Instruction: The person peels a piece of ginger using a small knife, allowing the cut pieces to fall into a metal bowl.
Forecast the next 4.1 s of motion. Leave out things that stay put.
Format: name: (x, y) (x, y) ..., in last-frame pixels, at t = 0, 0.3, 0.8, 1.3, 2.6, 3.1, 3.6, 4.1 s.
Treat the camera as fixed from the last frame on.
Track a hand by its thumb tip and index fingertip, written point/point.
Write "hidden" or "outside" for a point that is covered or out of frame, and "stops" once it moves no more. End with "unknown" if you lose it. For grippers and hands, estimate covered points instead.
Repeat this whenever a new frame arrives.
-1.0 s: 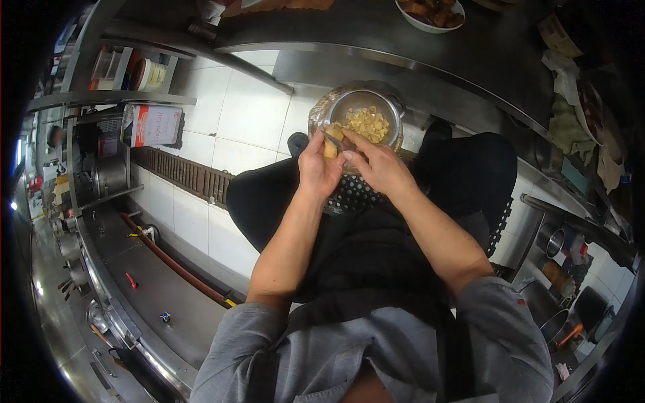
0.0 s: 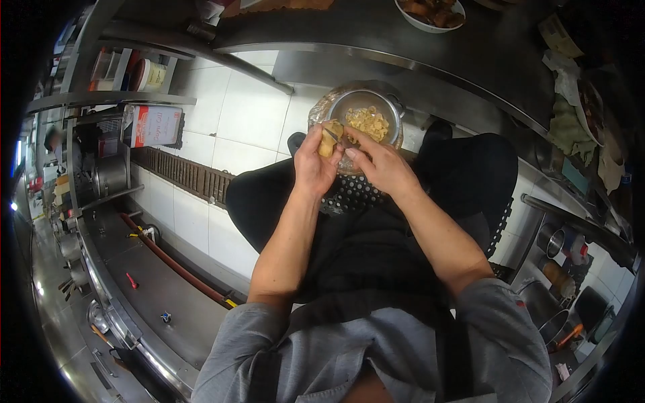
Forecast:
piece of ginger: (330, 139) (335, 143) (338, 131) (338, 133) (334, 134) (344, 134) (340, 135) (345, 141)
small knife: (338, 139) (345, 139) (351, 131) (347, 138) (343, 137) (350, 125) (347, 136) (349, 129)
left hand: (314, 123)/(329, 120) (323, 126)/(338, 124) (332, 128)/(335, 115) (331, 130)/(333, 119) (321, 124)/(332, 119) (335, 128)/(341, 120) (332, 131)/(334, 120) (345, 141)/(345, 129)
right hand: (352, 149)/(349, 128) (352, 144)/(349, 130) (360, 138)/(359, 120) (354, 148)/(351, 127) (352, 148)/(347, 127) (360, 133)/(354, 121) (353, 146)/(350, 126) (359, 136)/(352, 123)

